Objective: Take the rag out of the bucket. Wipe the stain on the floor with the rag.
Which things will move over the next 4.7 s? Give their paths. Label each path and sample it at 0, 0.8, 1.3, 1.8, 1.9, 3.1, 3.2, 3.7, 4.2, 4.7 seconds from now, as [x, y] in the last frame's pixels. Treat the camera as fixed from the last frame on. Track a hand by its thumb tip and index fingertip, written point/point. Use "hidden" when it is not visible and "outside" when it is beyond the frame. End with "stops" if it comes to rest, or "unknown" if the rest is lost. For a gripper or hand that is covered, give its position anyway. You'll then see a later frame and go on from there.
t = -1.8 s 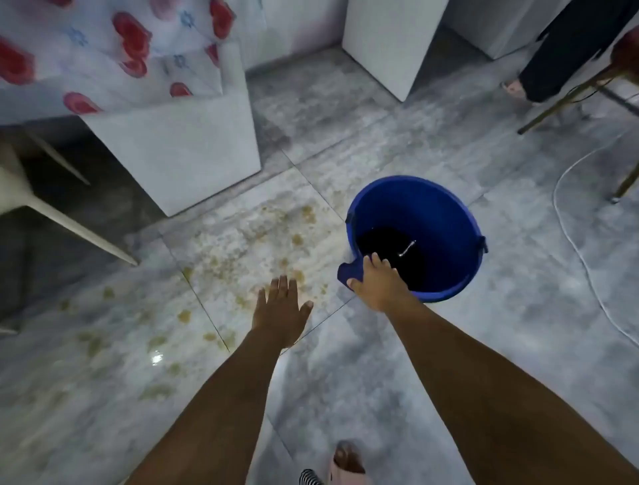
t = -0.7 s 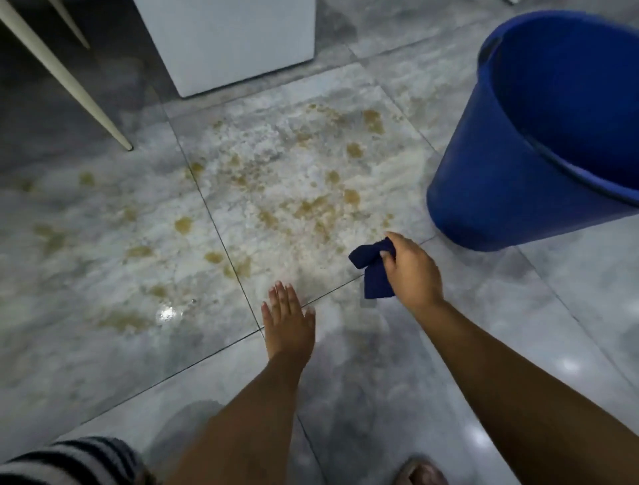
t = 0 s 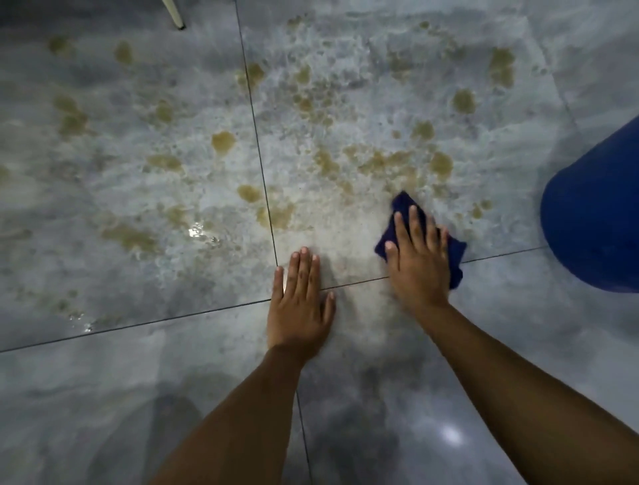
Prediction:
dark blue rag: [417, 243] [418, 179] [436, 148] [397, 129] [446, 130] [490, 236] [498, 263] [435, 272] [369, 216] [340, 227]
left hand: [329, 292]/[312, 258] [373, 248]/[355, 213] [376, 249]/[355, 213] [375, 248]/[355, 212] [375, 249]/[355, 212] [374, 248]/[356, 213] [374, 247]/[355, 212] [337, 273]/[314, 240] [302, 284]/[279, 252] [220, 306]/[193, 281]
right hand: [391, 243]/[402, 217] [414, 191]/[424, 166] [428, 157]/[442, 136] [395, 142]/[397, 120] [437, 134]/[447, 116] [478, 242]/[500, 225] [482, 267]/[511, 255] [414, 279]/[435, 259] [361, 235]/[370, 208] [331, 240]/[337, 214]

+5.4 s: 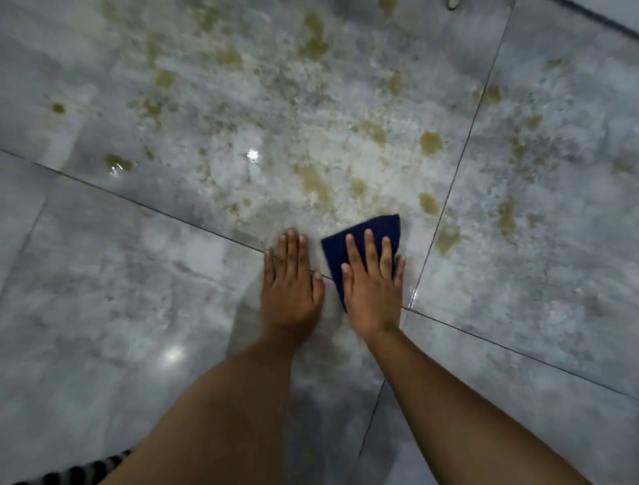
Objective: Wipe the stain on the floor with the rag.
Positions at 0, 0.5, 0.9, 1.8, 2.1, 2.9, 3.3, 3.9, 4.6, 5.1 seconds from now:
dark blue rag: [361, 254] [376, 219] [464, 233] [488, 248] [588, 271] [569, 154] [548, 122] [609, 215] [621, 202] outside
left hand: [313, 276]/[298, 240] [317, 274]/[295, 243] [405, 253]/[388, 216] [447, 227]/[440, 190] [489, 196]/[484, 158] [491, 188]/[484, 151] [496, 187]/[486, 153] [506, 187]/[493, 150] [571, 188]/[563, 153] [576, 189]/[567, 154]
right hand: [347, 267]/[354, 239] [357, 235]/[372, 204] [450, 249]/[456, 218] [475, 260]/[480, 236] [577, 267]/[593, 253] [560, 158]/[561, 136] [540, 125]/[541, 104] [597, 209]/[612, 194] [608, 196]/[623, 179] outside

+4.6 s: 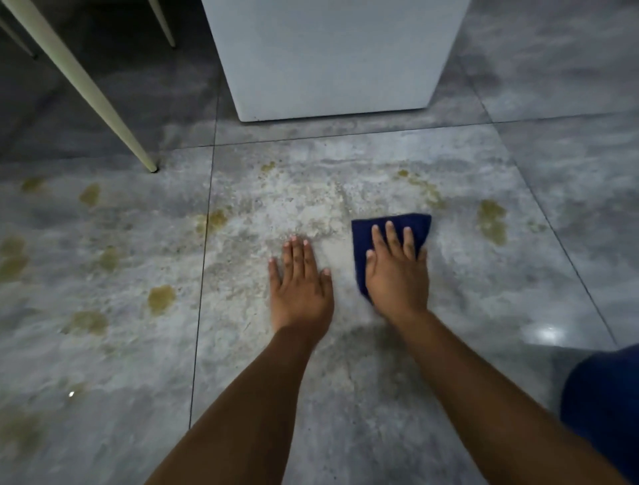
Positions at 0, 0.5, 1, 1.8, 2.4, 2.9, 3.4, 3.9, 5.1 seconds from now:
dark blue rag: [389, 248] [406, 219] [422, 171] [458, 222] [500, 246] [510, 299] [476, 365] [475, 450] [312, 316]
left hand: [322, 266]/[299, 237] [322, 267]/[301, 237] [330, 239]/[310, 210] [331, 238]/[310, 208] [333, 241]/[311, 212] [318, 312]/[295, 271] [269, 367]/[250, 320] [254, 393]/[237, 344] [206, 413]/[186, 363]
right hand: [371, 251]/[379, 226] [391, 219]/[402, 197] [408, 170]/[415, 155] [439, 221]/[458, 206] [484, 241]/[501, 223] [492, 296]/[518, 279] [457, 359]/[490, 344] [448, 443]/[482, 424] [300, 329]/[303, 296]

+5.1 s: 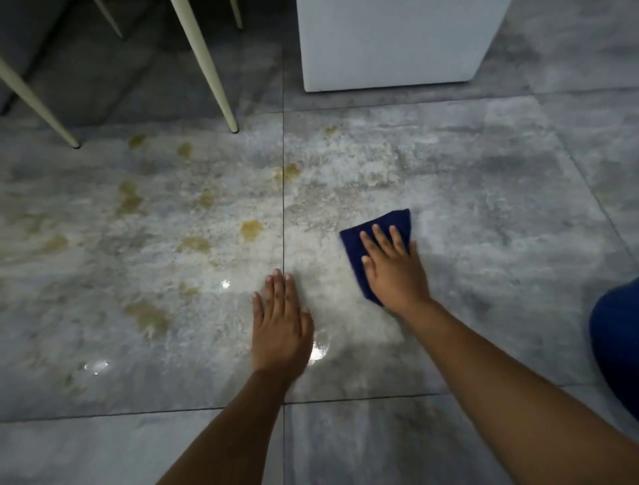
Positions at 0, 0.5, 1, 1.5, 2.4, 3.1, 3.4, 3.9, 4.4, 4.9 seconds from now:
dark blue rag: [377, 248] [351, 182] [337, 126] [361, 114] [316, 151] [413, 147] [469, 242] [450, 306] [419, 304] [444, 295]
left hand: [302, 307]/[283, 273] [314, 218]/[293, 194] [326, 216]/[295, 192] [327, 216]/[296, 192] [328, 216]/[296, 192] [327, 219]/[296, 194] [327, 219]/[296, 194] [335, 322]/[312, 291] [331, 328]/[309, 292] [329, 345]/[306, 305]
right hand: [368, 257]/[368, 233] [357, 192]/[356, 175] [334, 134]/[333, 118] [354, 118]/[356, 106] [310, 160]/[305, 147] [401, 151]/[408, 137] [444, 255]/[460, 237] [419, 320]/[434, 300] [403, 323]/[416, 294] [428, 307]/[443, 282]

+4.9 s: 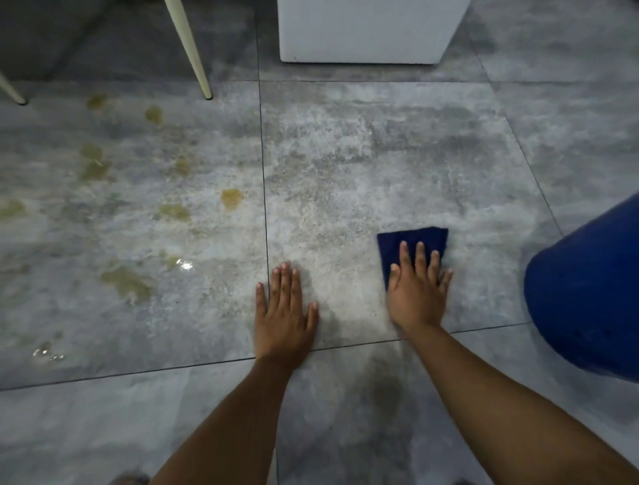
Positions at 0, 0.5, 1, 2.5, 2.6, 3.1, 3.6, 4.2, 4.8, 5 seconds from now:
dark blue rag: [411, 256] [385, 288] [355, 269] [239, 136] [261, 151] [278, 149] [308, 131] [264, 166] [302, 189] [255, 214]
left hand: [313, 301]/[290, 267] [287, 310]/[266, 279] [247, 322]/[225, 293] [240, 252]/[217, 232] [241, 251]/[217, 232] [240, 251]/[216, 231] [242, 252]/[216, 230] [240, 251]/[214, 228] [236, 261]/[210, 244] [233, 297]/[207, 282]
right hand: [398, 266]/[411, 245] [370, 309]/[381, 284] [344, 290]/[350, 265] [232, 147]/[231, 132] [251, 164]/[253, 147] [268, 163]/[272, 147] [296, 141]/[304, 128] [258, 185]/[256, 165] [289, 208]/[295, 189] [257, 238]/[248, 217]

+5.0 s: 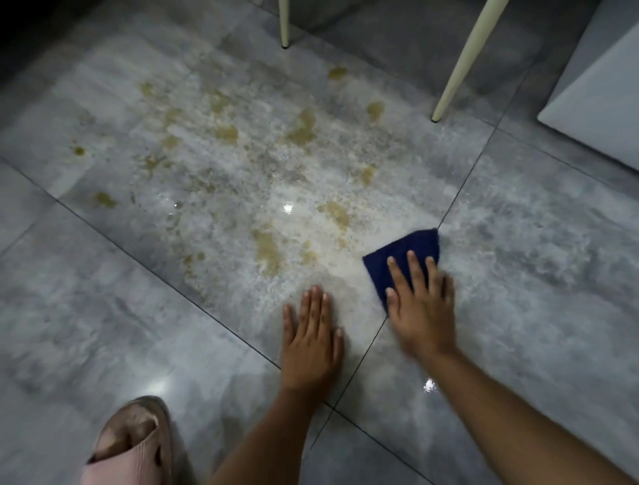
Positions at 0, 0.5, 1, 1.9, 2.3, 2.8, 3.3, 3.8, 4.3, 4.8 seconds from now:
dark blue rag: [404, 265] [438, 270] [440, 297] [297, 305] [285, 221] [237, 273] [227, 247] [218, 233] [272, 224] [330, 230]
left hand: [337, 329]/[323, 295] [338, 331]/[324, 295] [337, 330]/[325, 294] [191, 297]/[159, 276] [190, 299]/[158, 276] [130, 295]/[98, 277] [133, 292]/[96, 276] [133, 292]/[93, 278] [136, 290]/[99, 273] [255, 202]/[234, 170]
right hand: [391, 290]/[395, 261] [421, 286]/[433, 261] [415, 311]/[436, 290] [281, 330]/[284, 297] [273, 240]/[275, 216] [224, 299]/[224, 269] [213, 271]/[218, 244] [203, 256]/[209, 231] [254, 242]/[262, 216] [307, 247]/[319, 222]

